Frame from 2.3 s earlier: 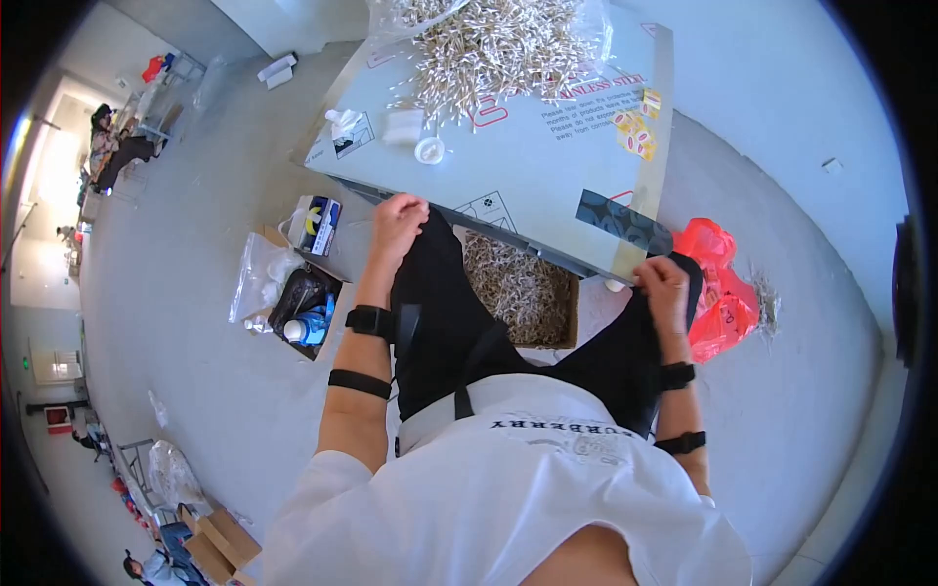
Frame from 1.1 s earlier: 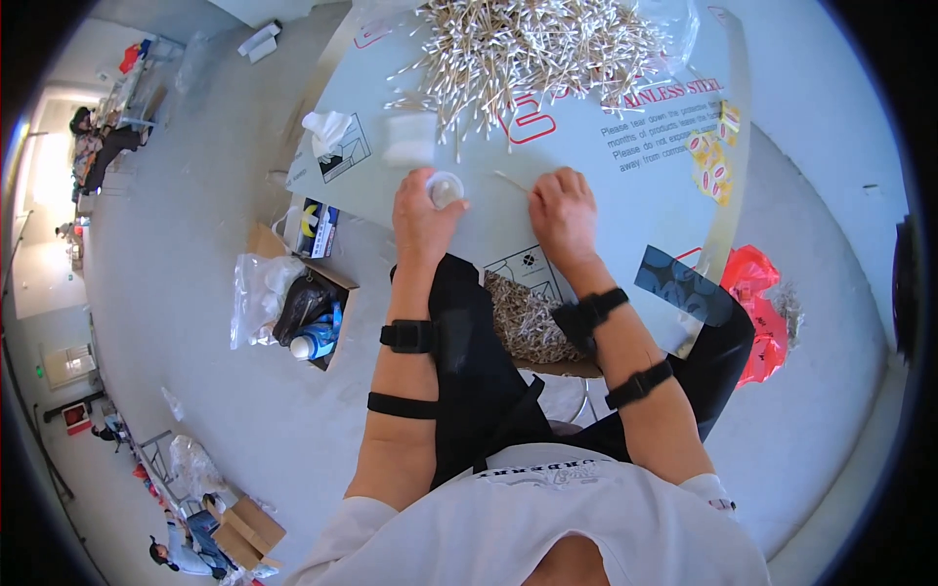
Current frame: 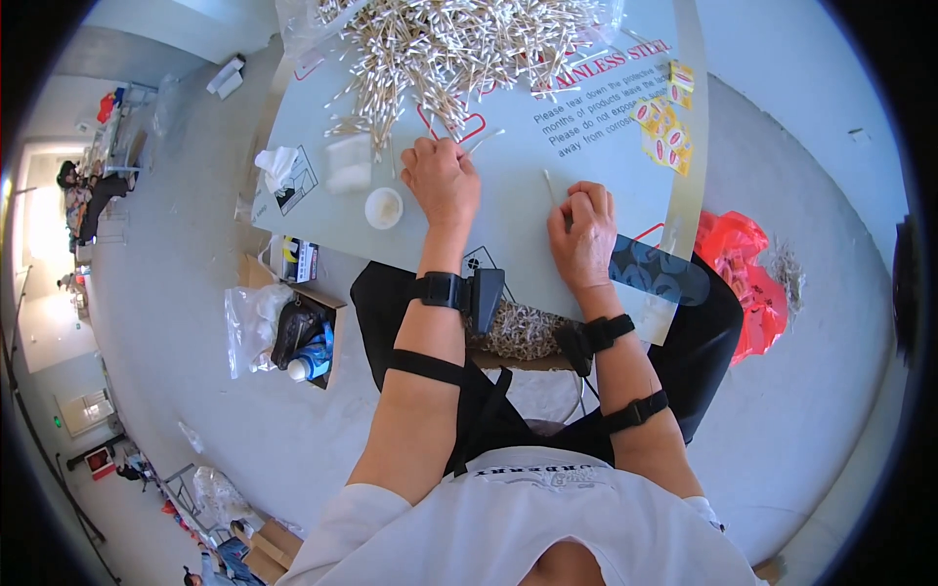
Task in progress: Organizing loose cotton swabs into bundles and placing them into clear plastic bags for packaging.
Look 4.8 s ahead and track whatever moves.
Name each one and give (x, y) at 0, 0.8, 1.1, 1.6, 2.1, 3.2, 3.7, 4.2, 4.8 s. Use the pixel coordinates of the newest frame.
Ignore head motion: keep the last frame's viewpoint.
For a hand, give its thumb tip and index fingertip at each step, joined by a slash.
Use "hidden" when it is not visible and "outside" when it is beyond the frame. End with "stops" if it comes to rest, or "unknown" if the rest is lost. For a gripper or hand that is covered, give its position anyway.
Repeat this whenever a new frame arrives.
bundle of cotton swabs: (551, 189) (550, 194) (548, 189) (556, 201) (556, 201) (556, 197) (569, 201) stops
left hand: (465, 163)/(455, 154) (462, 121)/(439, 101) (491, 138)/(489, 118) (476, 154)/(469, 133) (525, 169)/(520, 158) (479, 131)/(480, 115) (519, 169)/(523, 160) (524, 186)/(523, 172) (511, 193)/(504, 195)
right hand: (563, 213)/(569, 212) (569, 208)/(570, 204) (567, 208)/(567, 202) (567, 207)/(575, 189) (587, 147)/(591, 144) (568, 215)/(570, 197) (570, 211)/(576, 192) (566, 212)/(575, 170) (577, 209)/(578, 193)

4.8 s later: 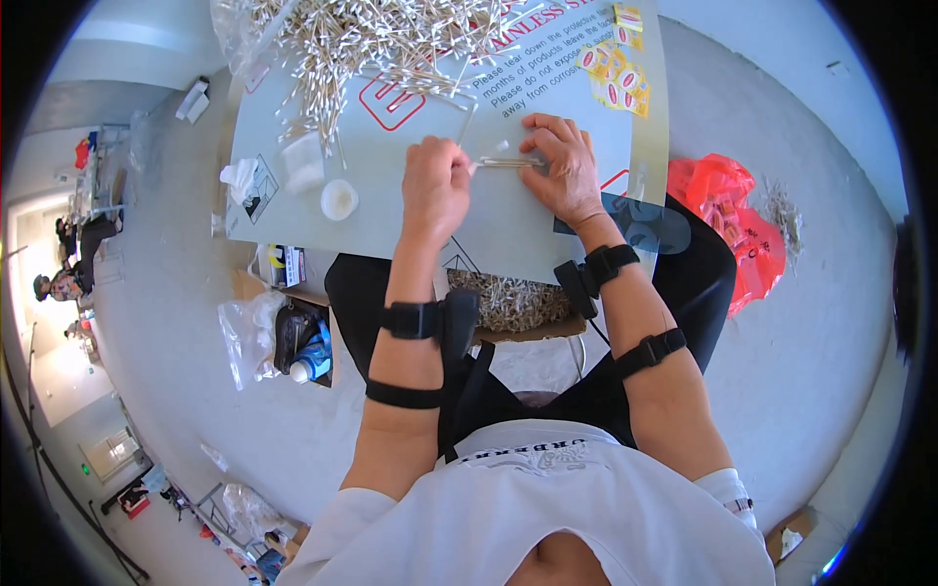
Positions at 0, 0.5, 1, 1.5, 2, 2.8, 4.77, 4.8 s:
left hand: (462, 164)/(454, 167) (453, 145)/(447, 135) (453, 103)/(454, 98) (496, 153)/(495, 147) (432, 113)/(430, 101) (454, 132)/(446, 115) (476, 127)/(476, 114) (467, 118)/(466, 104)
right hand: (533, 169)/(531, 152) (530, 166)/(529, 145) (528, 170)/(524, 128) (523, 175)/(529, 155) (520, 189)/(529, 175) stops

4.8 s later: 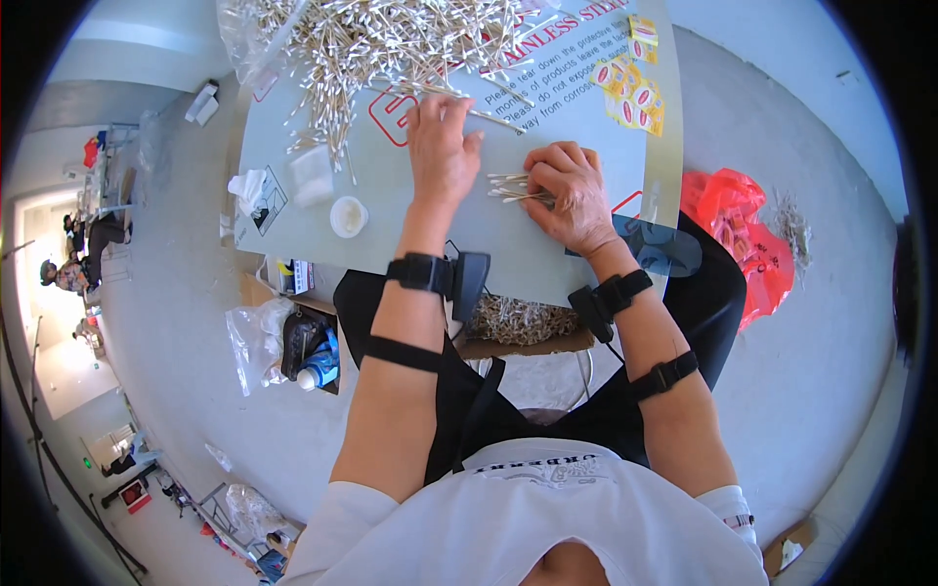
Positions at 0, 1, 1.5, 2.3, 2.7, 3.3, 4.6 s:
bundle of cotton swabs: (519, 188) (551, 167) (550, 186) (543, 193) (552, 178) (538, 194) (563, 202)
left hand: (480, 133)/(480, 120) (552, 185)/(537, 130) (532, 172)/(514, 136) (530, 165)/(534, 149) (574, 212)/(543, 143) (504, 170)/(471, 130) unknown
right hand: (534, 203)/(542, 193) (581, 152)/(578, 132) (570, 161)/(563, 141) (588, 178)/(582, 162) (605, 178)/(587, 161) (609, 180)/(596, 152) (620, 185)/(605, 160)

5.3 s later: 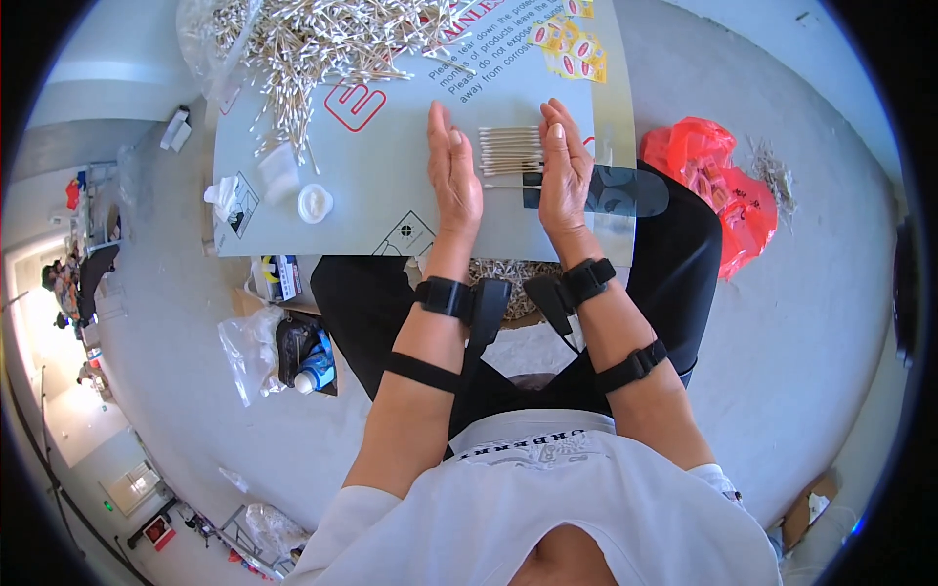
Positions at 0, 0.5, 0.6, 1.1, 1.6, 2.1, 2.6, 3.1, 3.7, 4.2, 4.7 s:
bundle of cotton swabs: (510, 151) (514, 151) (511, 151) (510, 157) (509, 156) (507, 155) (507, 155) (507, 155) (528, 154) (513, 154) (513, 154)
left hand: (482, 138)/(449, 101) (532, 191)/(506, 135) (535, 204)/(511, 146) (513, 194)/(485, 136) (519, 196)/(484, 136) (405, 104)/(394, 82) (488, 87)/(488, 84) (461, 122)/(454, 99) (495, 122)/(491, 102) (318, 196)/(309, 197) (336, 192)/(331, 194)
right hand: (557, 123)/(541, 108) (572, 126)/(551, 109) (572, 126)/(554, 108) (539, 163)/(538, 155) (560, 155)/(564, 153) (549, 238)/(551, 233) (529, 254)/(532, 250) (568, 145)/(563, 123) (562, 124)/(557, 105) (484, 158)/(480, 155) (437, 203)/(434, 204)

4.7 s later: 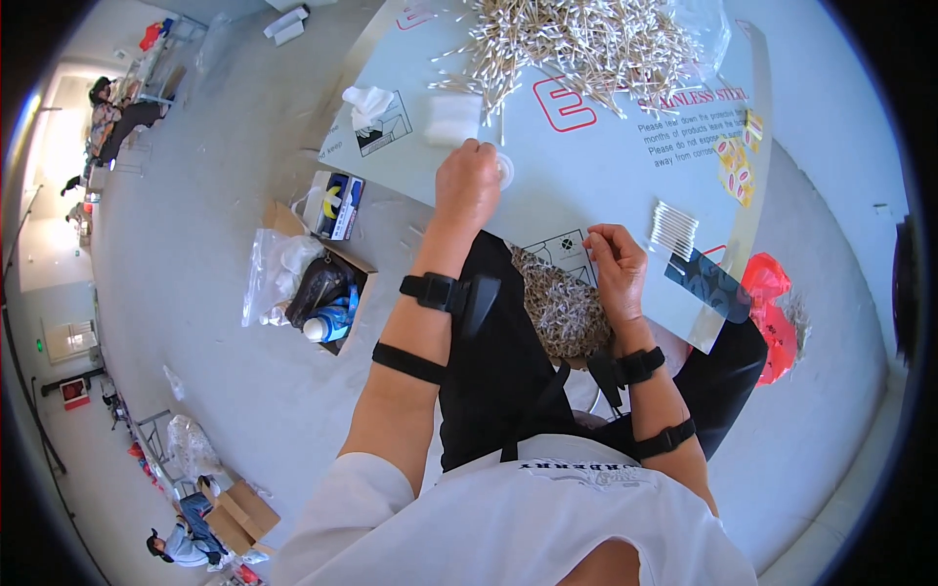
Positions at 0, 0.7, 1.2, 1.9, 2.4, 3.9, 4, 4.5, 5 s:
small clear plastic bag: hidden (455, 118) (429, 69) (665, 338) (702, 357) (747, 306) (744, 304) (723, 295) (733, 304)
left hand: (494, 169)/(490, 169) (449, 129)/(448, 128) (421, 82)/(417, 82) (670, 315)/(659, 320) (682, 317)/(682, 318) (737, 273)/(737, 270) (734, 272)/(729, 269) (714, 259)/(713, 252) (656, 235)/(668, 201)

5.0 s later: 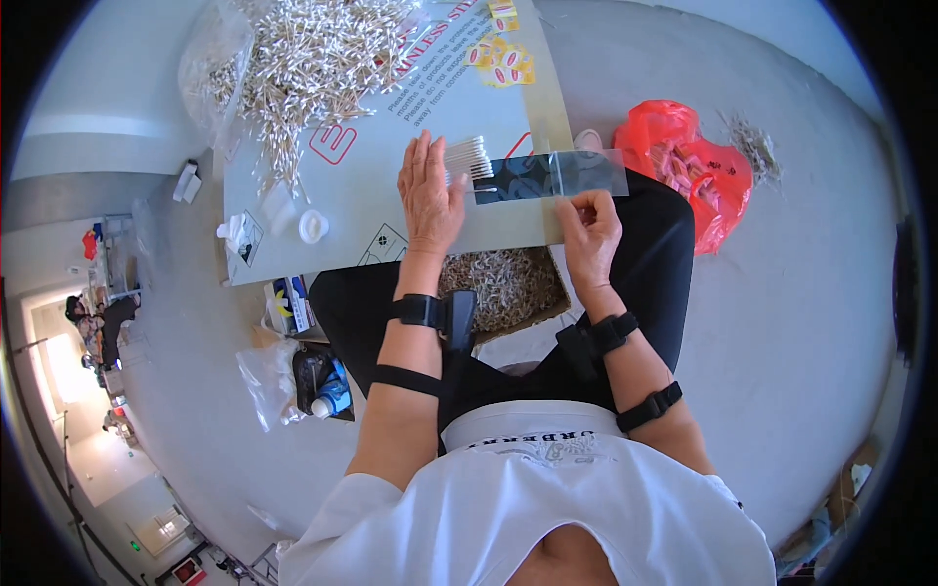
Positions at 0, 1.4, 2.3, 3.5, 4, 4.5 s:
bundle of cotton swabs: (466, 160) (513, 178) (523, 172) hidden (557, 175) (557, 174)
left hand: (463, 176)/(444, 144) (537, 201)/(509, 150) (545, 206)/(518, 149) unknown
right hand: (563, 204)/(578, 211) (538, 192)/(524, 164) (565, 178)/(573, 179) (556, 181)/(564, 185) (575, 172)/(581, 174) (586, 153)/(577, 162)

